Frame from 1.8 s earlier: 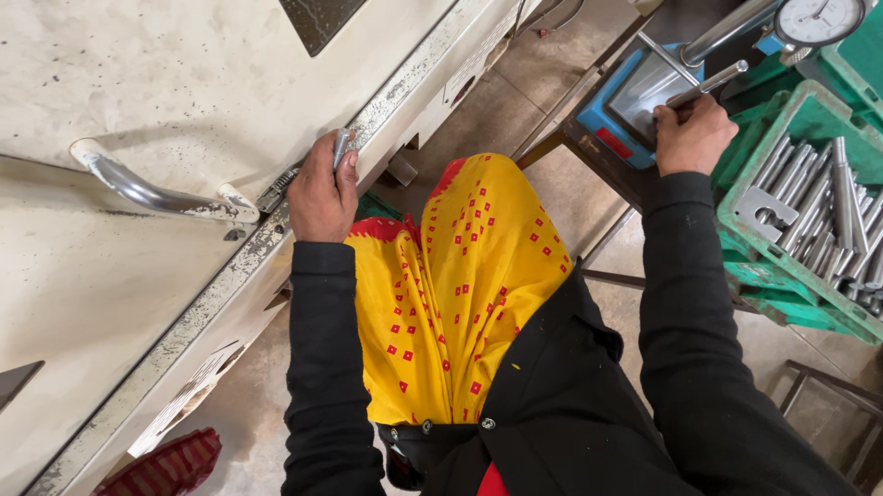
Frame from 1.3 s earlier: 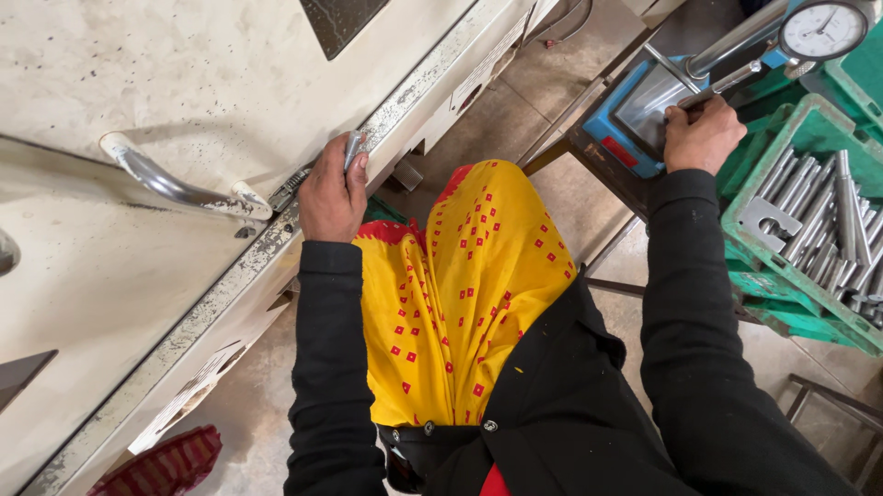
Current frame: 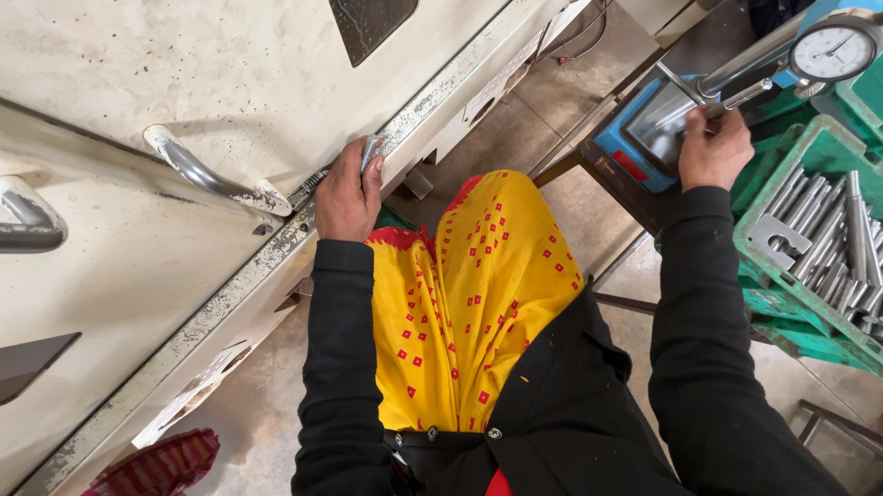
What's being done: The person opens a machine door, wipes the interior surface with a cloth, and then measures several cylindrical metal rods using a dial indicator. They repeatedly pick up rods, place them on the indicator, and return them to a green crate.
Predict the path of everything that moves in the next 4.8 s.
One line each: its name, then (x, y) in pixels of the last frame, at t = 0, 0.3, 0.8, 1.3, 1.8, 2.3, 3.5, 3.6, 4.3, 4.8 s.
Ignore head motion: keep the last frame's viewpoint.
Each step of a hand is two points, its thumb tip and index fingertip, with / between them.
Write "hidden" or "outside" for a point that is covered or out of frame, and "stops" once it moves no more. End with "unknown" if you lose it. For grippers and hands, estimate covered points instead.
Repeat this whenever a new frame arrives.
steel rod: (731, 102) (659, 147) (706, 133) (715, 132) (724, 123) (733, 109) (729, 105) (729, 105) (493, 254) (384, 158)
steel rod: (368, 154) (367, 155) (369, 154) (370, 155) (374, 154) (374, 155) (370, 154) (370, 156) (472, 222) (681, 134)
left hand: (377, 157)/(366, 140) (375, 159)/(364, 140) (377, 158)/(366, 139) (378, 158)/(367, 139) (383, 158)/(370, 140) (383, 158)/(370, 140) (380, 155)/(368, 139) (381, 156)/(370, 144) (461, 210)/(495, 210) (397, 169)/(400, 151)
right hand: (688, 111)/(700, 109) (669, 155)/(681, 156) (697, 134)/(718, 137) (672, 140)/(686, 140) (679, 133)/(689, 136) (688, 118)/(695, 121) (682, 125)/(714, 113) (685, 125)/(724, 108) (499, 239)/(504, 231) (662, 149)/(660, 144)

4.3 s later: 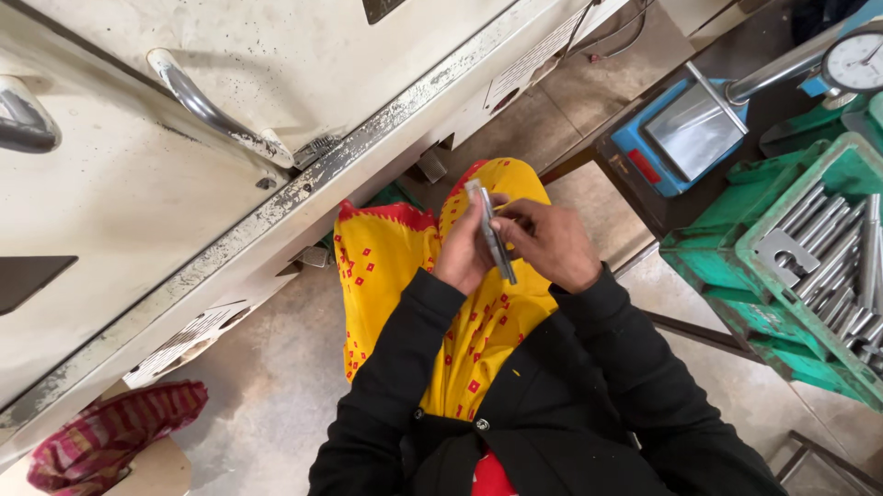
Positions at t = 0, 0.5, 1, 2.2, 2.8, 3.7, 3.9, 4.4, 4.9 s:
steel rod: (495, 241) (397, 132) (377, 127) (380, 127) (365, 129) (745, 324) (730, 340) (729, 324) (600, 278)
steel rod: (479, 207) (703, 141) (731, 139) (762, 119) (722, 166) (797, 328) (752, 337) (747, 334) (688, 277)
slotted metal gauge plate with holes: (785, 256) (785, 256) (785, 256) (785, 256) (785, 256) (785, 256) (751, 266) (683, 235) (572, 292)
left hand: (469, 193)/(503, 198) (409, 144)/(415, 126) (385, 132)/(380, 113) (389, 133)/(384, 116) (374, 130)/(374, 115) (742, 262)/(769, 226) (700, 266)/(716, 236) (639, 220)/(642, 231) (560, 243)/(583, 263)
right hand: (503, 227)/(509, 219) (681, 154)/(679, 149) (690, 153)/(705, 148) (714, 130)/(731, 127) (703, 158)/(694, 157) (745, 342)/(742, 315) (733, 357)/(721, 331) (731, 345)/(725, 337) (674, 291)/(644, 276)

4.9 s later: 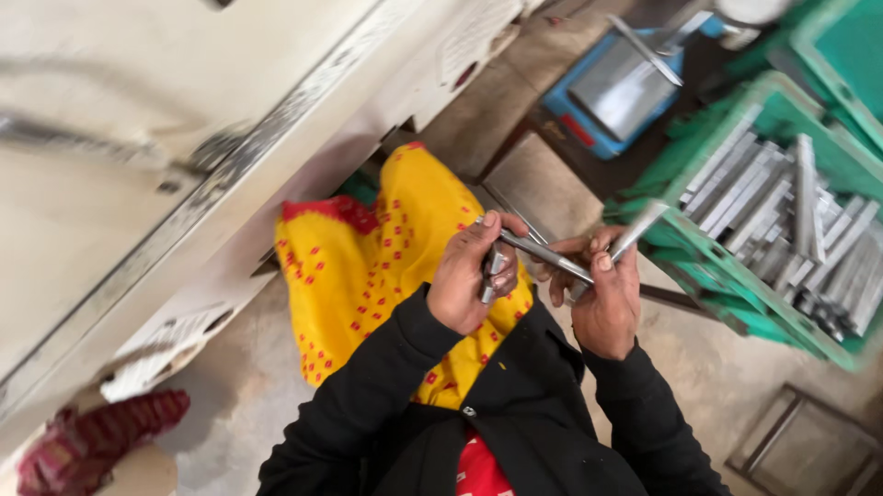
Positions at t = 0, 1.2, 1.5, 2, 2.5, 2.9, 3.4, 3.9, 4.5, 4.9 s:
steel rod: (538, 251) (477, 270) (469, 282) (461, 280) (458, 278) (464, 285) (454, 274) (462, 284) (450, 280) (452, 280)
steel rod: (624, 241) (526, 264) (510, 273) (512, 265) (500, 263) (480, 275) (467, 261) (473, 257) (466, 264) (477, 267)
slotted metal gauge plate with holes: (493, 269) (451, 269) (446, 283) (435, 282) (437, 278) (432, 284) (430, 280) (431, 281) (429, 285) (424, 273)
left hand: (495, 218)/(522, 237) (443, 239)/(469, 251) (439, 244)/(468, 261) (429, 246)/(457, 261) (433, 244)/(458, 257) (430, 241)/(455, 256) (429, 242)/(449, 257) (430, 244)/(458, 256) (431, 244)/(456, 264) (420, 241)/(448, 251)
right hand: (609, 257)/(584, 244) (505, 285)/(503, 267) (492, 295)/(492, 282) (484, 289)/(483, 281) (485, 284)/(487, 289) (465, 307)/(482, 292) (467, 289)/(465, 261) (460, 304)/(467, 274) (465, 287)/(466, 273) (458, 290)/(469, 268)

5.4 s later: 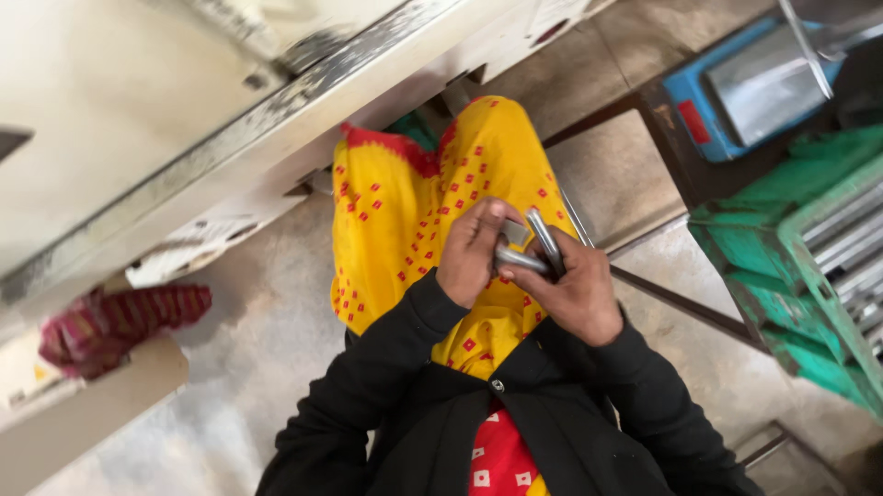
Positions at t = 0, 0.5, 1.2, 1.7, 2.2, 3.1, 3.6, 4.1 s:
steel rod: (521, 259) (724, 239) (845, 306) (587, 228) (515, 237) (517, 257) (515, 239) (509, 243)
steel rod: (545, 241) (747, 239) (865, 315) (603, 228) (545, 239) (545, 243) (529, 234) (537, 231)
slotted metal gauge plate with holes: (509, 238) (833, 258) (852, 233) stops
slotted metal gauge plate: hidden hidden hidden (511, 228) (508, 247) (518, 249) (495, 248) (506, 247)
left hand: (493, 204)/(515, 223) (588, 257)/(603, 231) (555, 247)/(568, 246) (492, 203)/(513, 208) (499, 212)/(523, 227) (501, 219)/(522, 238) (486, 211)/(507, 223) (491, 214)/(512, 228)
right hand: (506, 270)/(538, 262) (741, 261)/(744, 283) (820, 330)/(845, 338) (581, 247)/(567, 234) (540, 262)/(543, 231) (513, 282)/(535, 256) (528, 264)/(525, 223) (525, 261)/(534, 236)

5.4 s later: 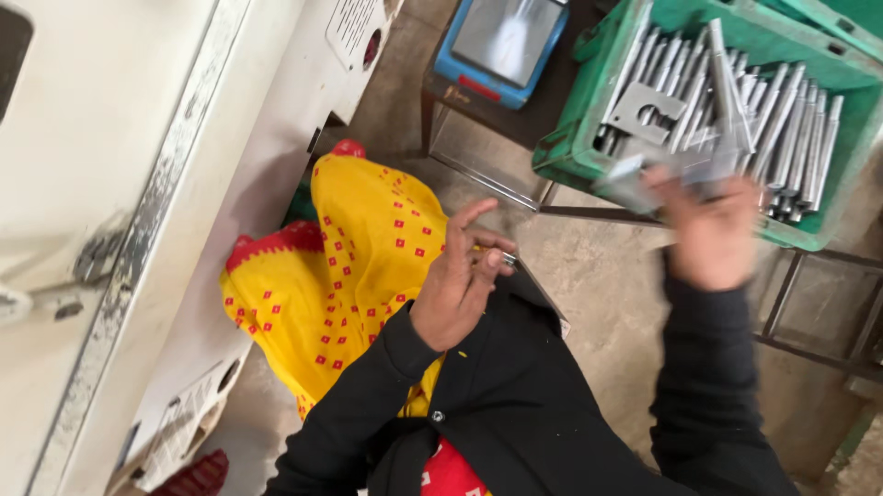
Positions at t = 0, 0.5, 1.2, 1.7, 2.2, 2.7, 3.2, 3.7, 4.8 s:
steel rod: (628, 186) (539, 198) (422, 281) (427, 232) (444, 263) (447, 286) (436, 287) (460, 189) (417, 283)
steel rod: (642, 171) (562, 201) (391, 280) (395, 296) (377, 308) (374, 311) (367, 303) (373, 298) (357, 298)
left hand: (497, 251)/(492, 208) (490, 228)/(513, 205) (363, 296)/(406, 241) (374, 310)/(407, 260) (349, 329)/(400, 275) (345, 335)/(403, 275) (352, 335)/(400, 285) (369, 328)/(420, 290) (367, 327)/(381, 279)
right hand: (649, 183)/(644, 187) (564, 228)/(557, 207) (446, 262)/(435, 250) (451, 247)/(450, 256) (465, 277)/(453, 242) (477, 297)/(460, 271) (464, 298)/(450, 277) (479, 212)/(457, 215) (419, 290)/(412, 268)

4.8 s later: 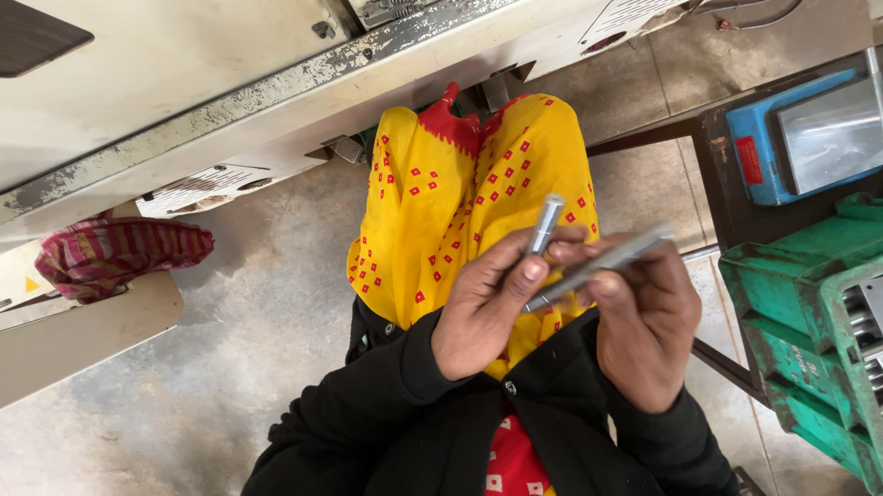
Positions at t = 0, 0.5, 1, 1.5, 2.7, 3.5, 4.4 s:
steel rod: (599, 266) (593, 256) (589, 259) (589, 254) (586, 252) (590, 253) (601, 212)
steel rod: (542, 234) (550, 265) (549, 268) (543, 261) (544, 268) (544, 268) (592, 202)
left hand: (536, 264)/(570, 237) (553, 300)/(582, 259) (558, 305)/(582, 270) (544, 298)/(577, 261) (557, 299)/(572, 254) (555, 303)/(571, 257) (528, 260)/(532, 190)
right hand: (600, 274)/(601, 251) (625, 260)/(637, 249) (600, 266)/(623, 261) (630, 281)/(656, 269) (590, 259)/(642, 186) (594, 277)/(653, 201) (655, 202)/(654, 197)

